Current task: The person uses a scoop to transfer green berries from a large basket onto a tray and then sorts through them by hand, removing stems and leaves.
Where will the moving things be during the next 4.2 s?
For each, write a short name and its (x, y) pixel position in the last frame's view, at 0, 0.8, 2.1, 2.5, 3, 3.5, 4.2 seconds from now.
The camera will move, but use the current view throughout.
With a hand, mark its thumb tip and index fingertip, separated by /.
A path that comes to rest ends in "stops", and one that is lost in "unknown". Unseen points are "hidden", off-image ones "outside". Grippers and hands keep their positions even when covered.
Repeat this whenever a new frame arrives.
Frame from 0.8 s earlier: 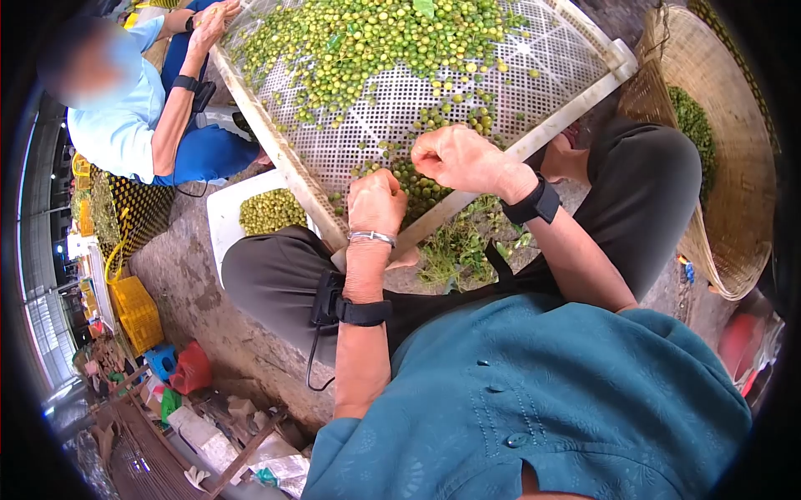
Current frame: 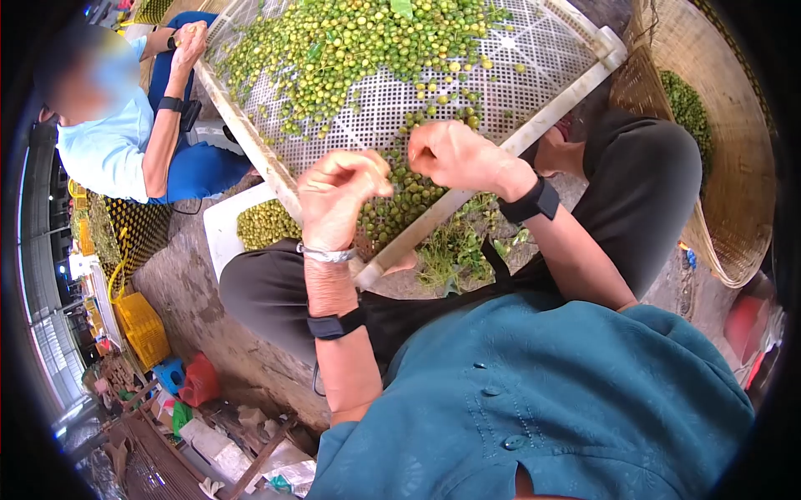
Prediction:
left hand: (386, 174)/(386, 167) (387, 176)/(379, 172) (365, 139)/(390, 115) (371, 112)/(385, 63) (370, 151)/(374, 137) (375, 106)/(364, 104) (409, 102)/(412, 105)
right hand: (420, 160)/(421, 157) (435, 128)/(439, 131) (463, 90)/(456, 82) (461, 93)/(456, 85) (448, 90)/(443, 85) (444, 149)/(447, 146) (422, 104)/(420, 107)

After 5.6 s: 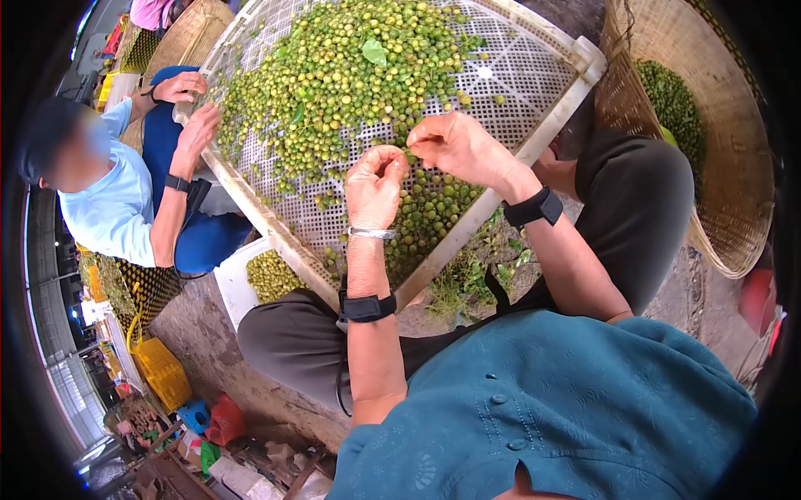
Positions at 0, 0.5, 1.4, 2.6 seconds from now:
left hand: (401, 160)/(403, 154) (390, 136)/(385, 132) (414, 156)/(410, 155) (407, 212)/(399, 206)
right hand: (420, 149)/(416, 149) (436, 167)/(449, 160) (430, 131)/(439, 137) (459, 262)/(456, 256)

